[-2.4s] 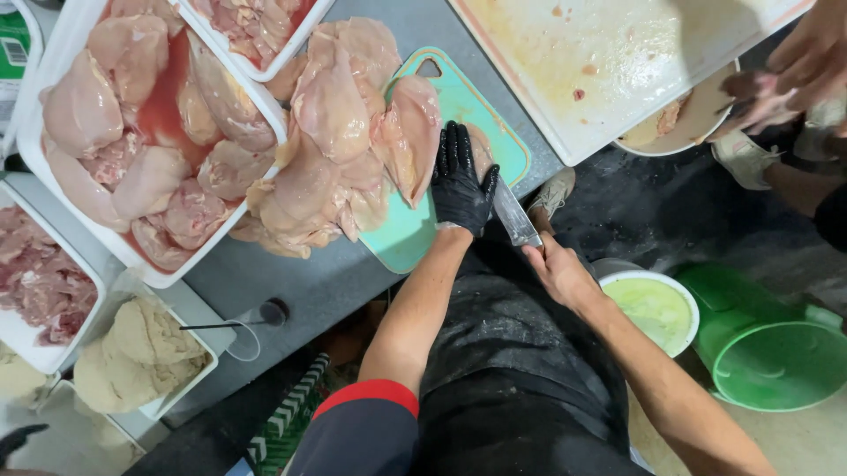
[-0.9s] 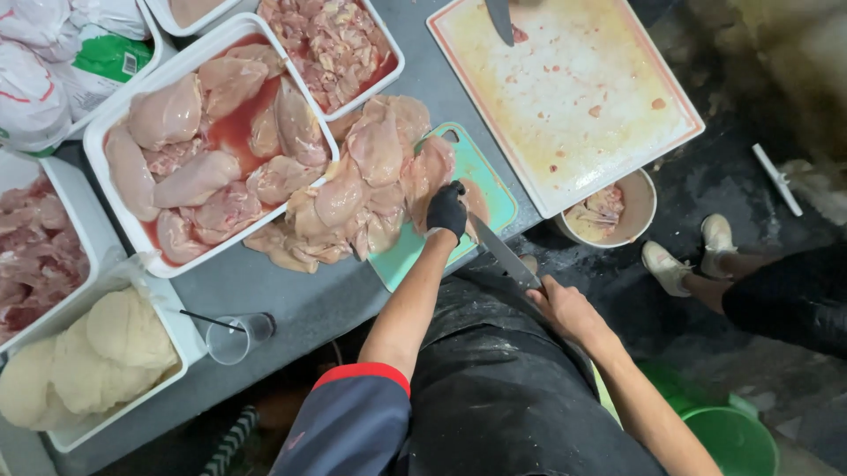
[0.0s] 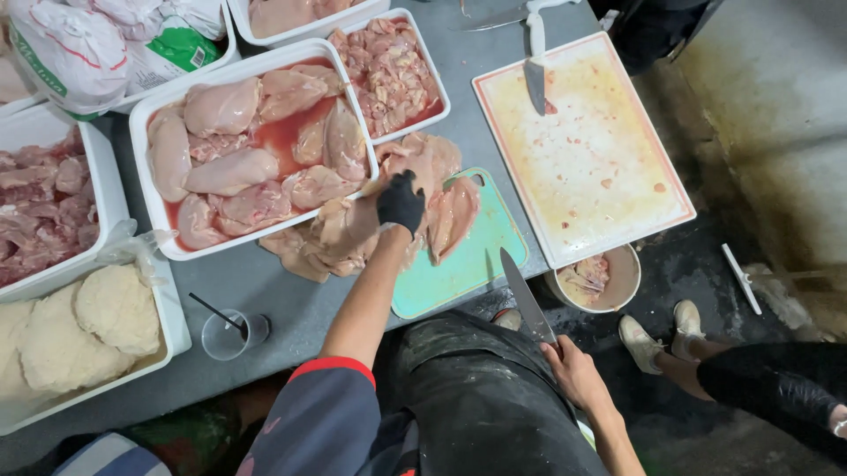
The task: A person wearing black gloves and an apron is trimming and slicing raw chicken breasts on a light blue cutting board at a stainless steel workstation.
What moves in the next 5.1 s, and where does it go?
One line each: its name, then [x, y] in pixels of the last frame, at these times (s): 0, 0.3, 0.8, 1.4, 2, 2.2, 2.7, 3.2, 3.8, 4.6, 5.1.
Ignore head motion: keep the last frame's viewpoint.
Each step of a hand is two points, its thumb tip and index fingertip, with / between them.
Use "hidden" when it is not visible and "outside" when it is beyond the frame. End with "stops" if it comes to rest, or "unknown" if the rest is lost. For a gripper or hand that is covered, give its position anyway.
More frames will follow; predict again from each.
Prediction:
large chef's knife with dark handle: [533, 313] [536, 316] [534, 309] [499, 290] [485, 288] [489, 295] [480, 288] [495, 307] [480, 296] [499, 318] [512, 324]
thick raw chicken breast: [453, 216] [460, 215] [480, 228] [476, 244] stops
left hand: [420, 189]/[413, 177] [450, 206]/[452, 186] [463, 223]/[458, 216] [447, 248]/[445, 241] [443, 256]/[440, 252] [450, 259]/[443, 256] [453, 265]/[446, 263] [450, 262]/[447, 259] [436, 264]/[432, 260] [413, 260]/[408, 248] [352, 28]/[361, 4]
right hand: [543, 344]/[553, 361] [546, 349]/[559, 368] [543, 348]/[555, 361] [525, 320]/[529, 322] [503, 315]/[511, 308] [514, 327]/[521, 319] [497, 320]/[503, 312] [528, 346]/[532, 338] [506, 329]/[514, 322] [524, 353]/[530, 344] [531, 359]/[543, 359]

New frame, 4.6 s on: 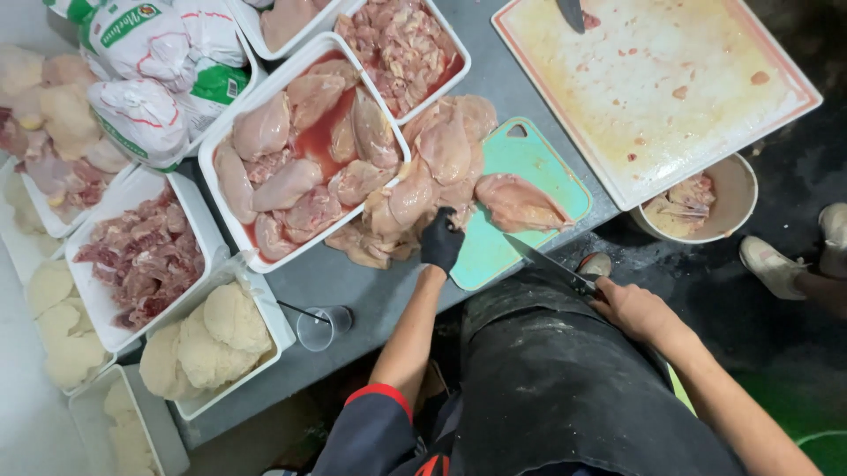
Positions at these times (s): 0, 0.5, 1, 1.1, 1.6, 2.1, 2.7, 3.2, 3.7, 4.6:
large chef's knife with dark handle: [561, 271] [576, 275] [612, 264] [614, 262] [603, 275] [594, 272] [575, 255] [569, 257] [580, 244] [574, 250]
thick raw chicken breast: [521, 204] [521, 204] [524, 201] [526, 201] [545, 167] [541, 174] stops
left hand: [463, 228]/[455, 217] [345, 11]/outside [502, 194]/[478, 189] [508, 188]/[481, 161] [534, 225]/[535, 215] [526, 229]/[519, 225] [522, 227]/[519, 221] [524, 229]/[521, 227] [523, 232]/[518, 224] [529, 228]/[521, 233]
right hand: [594, 304]/[601, 293] [602, 310]/[617, 307] [628, 304]/[648, 313] [633, 303]/[653, 311] [627, 313]/[646, 322] [620, 311]/[643, 318] [603, 295]/[612, 287] [600, 293]/[609, 289] [612, 286]/[619, 282] [616, 287]/[625, 281]

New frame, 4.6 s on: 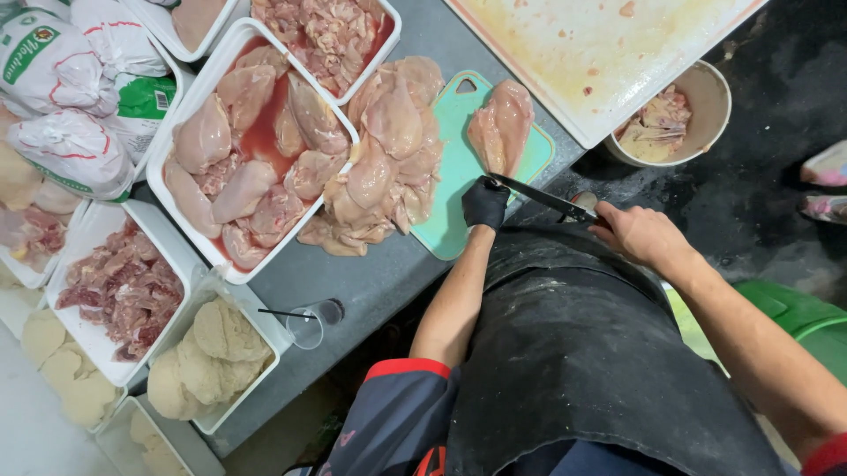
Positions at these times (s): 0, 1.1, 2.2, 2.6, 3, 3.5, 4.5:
large chef's knife with dark handle: [549, 201] [543, 198] [549, 211] [588, 219] [603, 205] [642, 187] [638, 195]
thick raw chicken breast: [502, 127] [503, 125] [500, 130] [498, 129] [499, 131] [523, 108] [523, 108]
left hand: [502, 185]/[496, 192] [500, 182]/[497, 187] [497, 186]/[492, 187] [506, 186]/[504, 182] [498, 187]/[503, 187] [497, 191]/[494, 189] [817, 80]/outside
right hand: [597, 231]/[605, 223] [587, 228]/[595, 218] [586, 243]/[595, 233] [628, 248]/[642, 241] [646, 231]/[662, 227] [692, 206]/[693, 191] [669, 224]/[673, 219]

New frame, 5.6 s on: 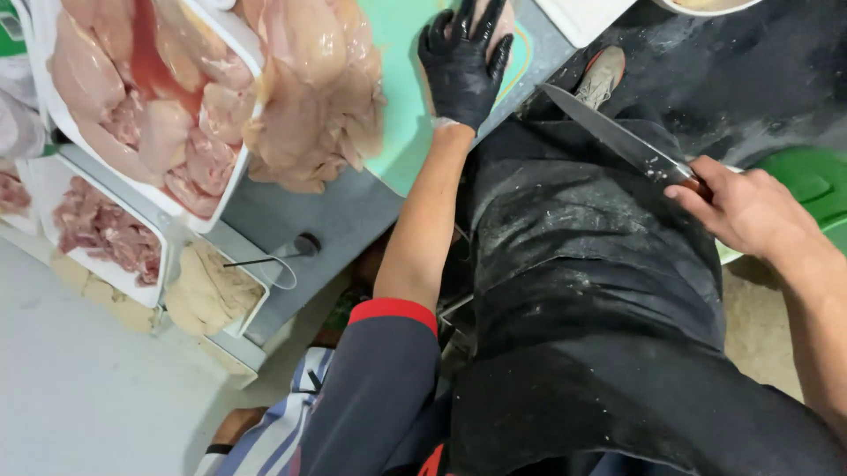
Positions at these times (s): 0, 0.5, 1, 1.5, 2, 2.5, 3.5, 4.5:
large chef's knife with dark handle: [631, 147] [563, 97] [559, 88] [534, 87] [512, 70] [516, 98] [504, 107] [486, 197]
thick raw chicken breast: [492, 20] [470, 54] [503, 48] [495, 51] [492, 60] [489, 59] hidden [456, 93]
left hand: [505, 35]/outside [467, 114]/[453, 71] [500, 64]/[500, 12] [506, 75]/[506, 19] [499, 77]/[496, 25] [498, 65]/[490, 20] unknown
right hand: [674, 193]/[707, 196] [580, 139]/[603, 163] [573, 125]/[584, 147] [546, 110]/[560, 126] [512, 84]/[527, 93] [530, 119]/[549, 120] [516, 123]/[538, 127] [509, 232]/[527, 239]

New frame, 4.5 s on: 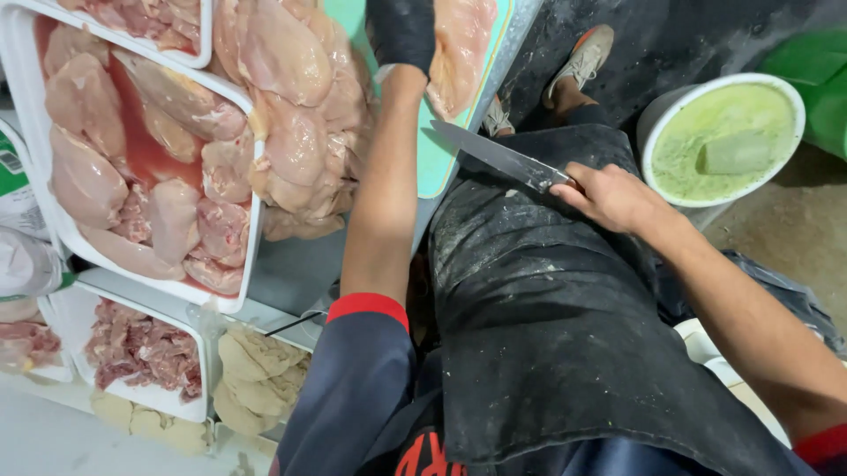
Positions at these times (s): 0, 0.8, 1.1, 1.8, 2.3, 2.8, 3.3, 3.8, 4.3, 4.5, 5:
large chef's knife with dark handle: [516, 165] [452, 48] [509, 122] [546, 15] outside [501, 13] [496, 45] [494, 66] [503, 89] [477, 70] [512, 154]
thick raw chicken breast: [461, 53] [461, 53] [461, 53] outside outside outside outside outside outside [464, 1] [469, 15]
thin raw chicken slice: hidden [376, 22] [313, 42] [275, 42] stops
left hand: outside/[402, 1] [358, 33]/[361, 17] [286, 42]/[277, 28] [475, 31]/outside [493, 37]/outside [487, 40]/outside [486, 46]/outside [488, 51]/outside [501, 45]/outside [501, 41]/outside [471, 13]/outside
right hand: [556, 190]/[578, 192] [481, 77]/[504, 96] [548, 148]/[573, 153] [580, 51]/[601, 74] [543, 8]/[566, 33] [532, 39]/[549, 50] [525, 65]/[543, 75] [518, 83]/[538, 82] [523, 103]/[544, 105] [489, 89]/[514, 87] [552, 181]/[572, 176]

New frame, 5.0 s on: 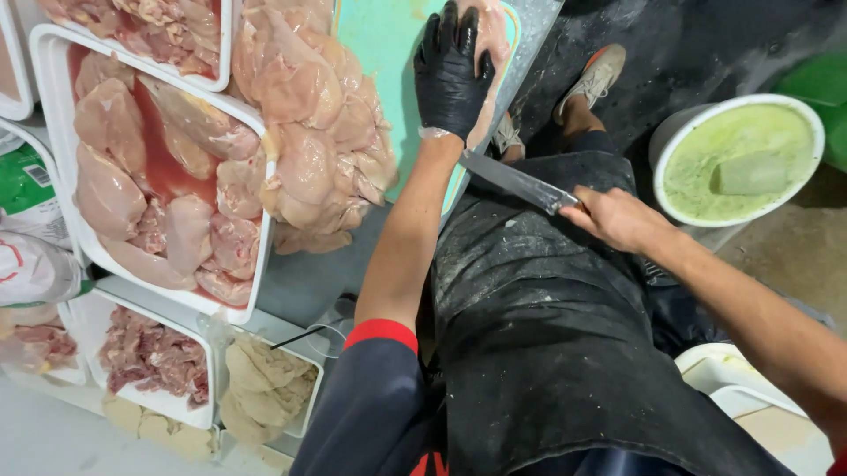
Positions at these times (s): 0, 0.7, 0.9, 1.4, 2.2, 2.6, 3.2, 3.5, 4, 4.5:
large chef's knife with dark handle: [525, 186] [506, 157] [493, 164] [520, 174] [570, 74] [534, 15] [515, 37] [535, 84] [510, 78] [500, 96]
thick raw chicken breast: [486, 59] [465, 73] [465, 73] [465, 73] [488, 49] [489, 45] [487, 37] [487, 42] [475, 46] [473, 44]
thin raw chicken slice: hidden [373, 101] [335, 70] [306, 85] stops
left hand: [488, 53]/[474, 12] [327, 97]/[311, 79] [292, 87]/[269, 67] [335, 142]/[329, 131] [505, 62]/[495, 12] [512, 71]/[495, 8] [513, 70]/[495, 7] [517, 75]/[502, 14] [509, 100]/[489, 50] [514, 90]/[487, 35]
right hand: [564, 214]/[584, 209] [539, 194]/[558, 195] [528, 199]/[550, 197] [557, 210]/[577, 205] [601, 115]/[613, 127] [565, 52]/[581, 75] [536, 61]/[557, 77] [563, 105]/[580, 115] [529, 97]/[552, 104] [519, 112]/[538, 116]

